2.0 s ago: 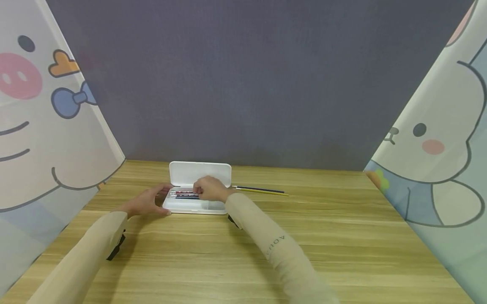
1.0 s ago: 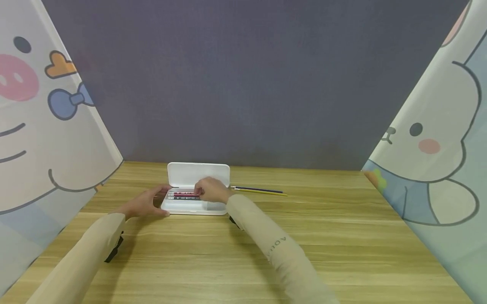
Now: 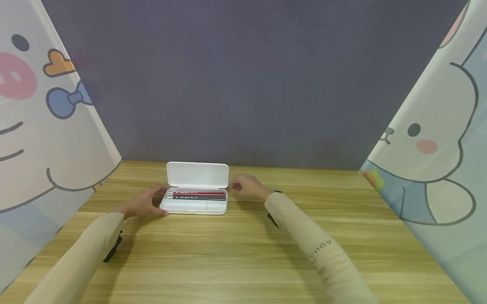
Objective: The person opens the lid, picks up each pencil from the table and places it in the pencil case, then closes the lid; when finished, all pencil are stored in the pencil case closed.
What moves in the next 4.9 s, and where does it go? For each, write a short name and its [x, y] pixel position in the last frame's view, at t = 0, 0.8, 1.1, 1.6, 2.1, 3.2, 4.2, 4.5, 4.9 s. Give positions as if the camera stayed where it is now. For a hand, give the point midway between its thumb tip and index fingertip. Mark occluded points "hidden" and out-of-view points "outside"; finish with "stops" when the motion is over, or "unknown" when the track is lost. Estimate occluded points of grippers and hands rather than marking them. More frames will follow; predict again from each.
yellow pencil: [257, 192] [257, 192] [256, 191] [257, 191] [257, 191] [240, 192] [201, 195] [197, 195] [196, 195]
right hand: [232, 193] [253, 194] [256, 194] [258, 194] [258, 195] [238, 196] [199, 197] [192, 198] [191, 198]

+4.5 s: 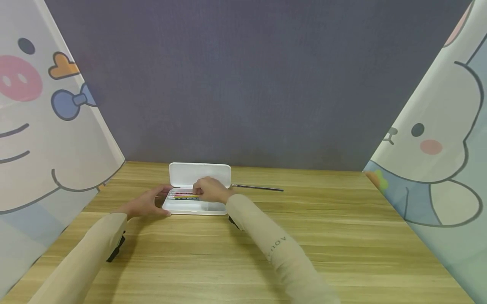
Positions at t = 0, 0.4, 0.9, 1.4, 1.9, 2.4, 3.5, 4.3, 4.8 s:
right hand: [194, 198] [193, 199] [195, 199] [203, 196] [225, 196] [242, 192] [258, 190] stops

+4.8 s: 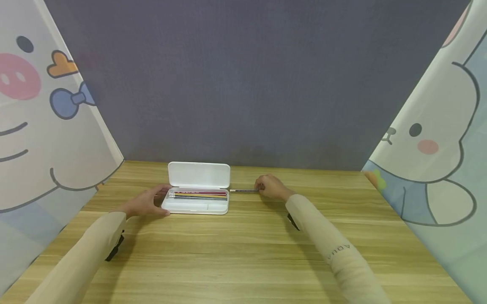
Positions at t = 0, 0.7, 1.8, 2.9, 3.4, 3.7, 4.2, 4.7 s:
dark blue pencil: [256, 191] [246, 191] [215, 191] [199, 192] stops
right hand: [257, 193] [247, 194] [217, 195] [198, 195] [198, 195] [199, 195] [198, 188] [202, 171]

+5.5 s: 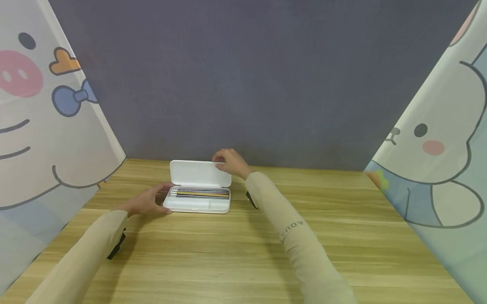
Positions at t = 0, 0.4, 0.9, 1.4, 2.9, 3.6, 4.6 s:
right hand: [211, 165] [213, 165] [212, 167] [210, 174] [209, 196] [211, 201] [212, 200]

